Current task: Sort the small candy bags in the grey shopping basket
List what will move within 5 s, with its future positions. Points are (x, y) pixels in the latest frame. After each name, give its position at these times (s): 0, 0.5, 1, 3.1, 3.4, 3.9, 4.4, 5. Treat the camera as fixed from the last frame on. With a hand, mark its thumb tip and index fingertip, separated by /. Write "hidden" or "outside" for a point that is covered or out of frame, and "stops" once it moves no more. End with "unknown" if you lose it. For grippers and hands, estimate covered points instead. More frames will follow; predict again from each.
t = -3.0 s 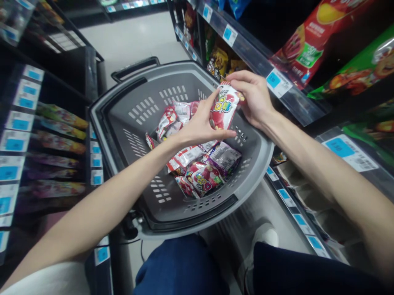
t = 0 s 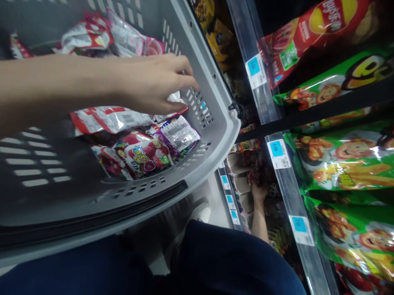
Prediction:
red and white QQ candy bag: (143, 153) (143, 153) (143, 153) (143, 153) (143, 153) (143, 153) (143, 153) (163, 132)
left hand: (194, 121)/(198, 98) (193, 117)/(197, 96) (192, 107)/(194, 92) (189, 115)/(187, 107) (180, 115)/(188, 108) (166, 142)/(170, 134) unknown

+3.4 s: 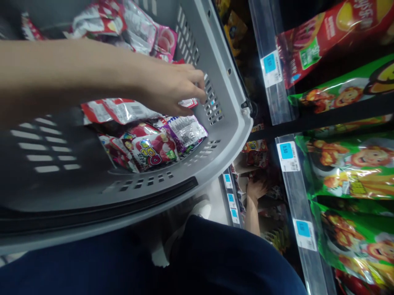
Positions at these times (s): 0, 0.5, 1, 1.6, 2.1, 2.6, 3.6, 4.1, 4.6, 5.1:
red and white QQ candy bag: (151, 147) (151, 147) (151, 147) (175, 127) hidden outside (222, 49) (186, 97) (176, 91) (176, 86)
left hand: (192, 110)/(200, 104) (176, 137)/(179, 129) unknown
right hand: (255, 178)/(263, 176) (229, 172)/(228, 172) (226, 174)/(224, 174) (272, 141)/(301, 113) (195, 14)/(200, 42) (246, 21)/(232, 55) (259, 20)/(238, 25) (196, 45)/(195, 72) (188, 31)/(188, 62) (188, 46)/(180, 56)

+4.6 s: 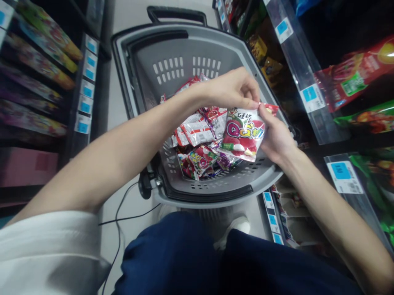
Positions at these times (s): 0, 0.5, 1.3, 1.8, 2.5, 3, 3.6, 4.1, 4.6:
red and white QQ candy bag: (245, 130) (242, 126) (245, 112) (243, 111) (248, 103) (247, 98) (245, 97) (240, 98) (241, 101)
left hand: (257, 109)/(256, 109) (253, 97)/(254, 102) (257, 84)/(251, 84) (246, 84)/(244, 86) (243, 83)/(254, 77) (244, 64)/(244, 70) (256, 47)/(241, 68) (253, 45)/(240, 72) (260, 31)/(245, 76)
right hand: (256, 103)/(247, 111) (251, 105)/(241, 108) (232, 146)/(232, 132) (232, 148)/(236, 139) (235, 133)/(240, 129) (239, 130)/(245, 130) (239, 130)/(243, 130) (236, 130)/(240, 127) (234, 135)/(240, 132)

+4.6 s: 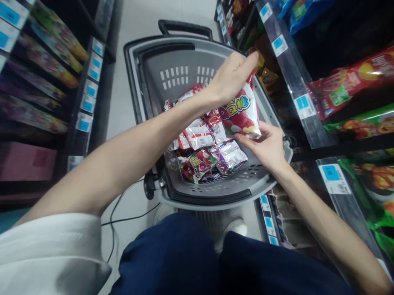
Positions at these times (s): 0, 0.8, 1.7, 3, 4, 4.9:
red and white QQ candy bag: (240, 107) (237, 112) (236, 113) (236, 114) (245, 123) (254, 134)
left hand: (259, 48)/(245, 84) (260, 54)/(245, 89) (265, 55)/(247, 93) (264, 57)/(247, 93) (264, 72)/(251, 101) (277, 62)/(261, 105)
right hand: (234, 136)/(239, 134) (232, 141)/(235, 138) (230, 142)/(235, 139) (229, 143)/(233, 141) (246, 150)/(252, 146) (273, 154)/(270, 159)

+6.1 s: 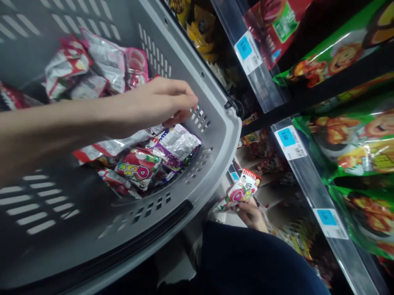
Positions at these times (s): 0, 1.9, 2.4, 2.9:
red and white QQ candy bag: (241, 190) (258, 178) stops
red and white QQ candy bag: (137, 168) (137, 168) (141, 167) (118, 63)
left hand: (192, 105)/(190, 111) (152, 146)/(162, 150) (153, 153)/(158, 161) outside/(107, 0)

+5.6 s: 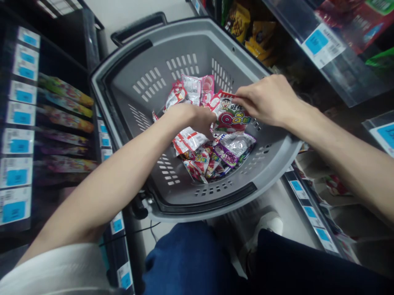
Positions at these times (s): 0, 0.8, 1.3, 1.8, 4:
red and white QQ candy bag: (230, 114) (230, 114) (230, 113) (232, 105) (258, 43)
right hand: (233, 100)/(240, 106) (232, 99)/(237, 107) (234, 100)/(238, 107) (237, 88)/(243, 101) (276, 30)/(287, 27)

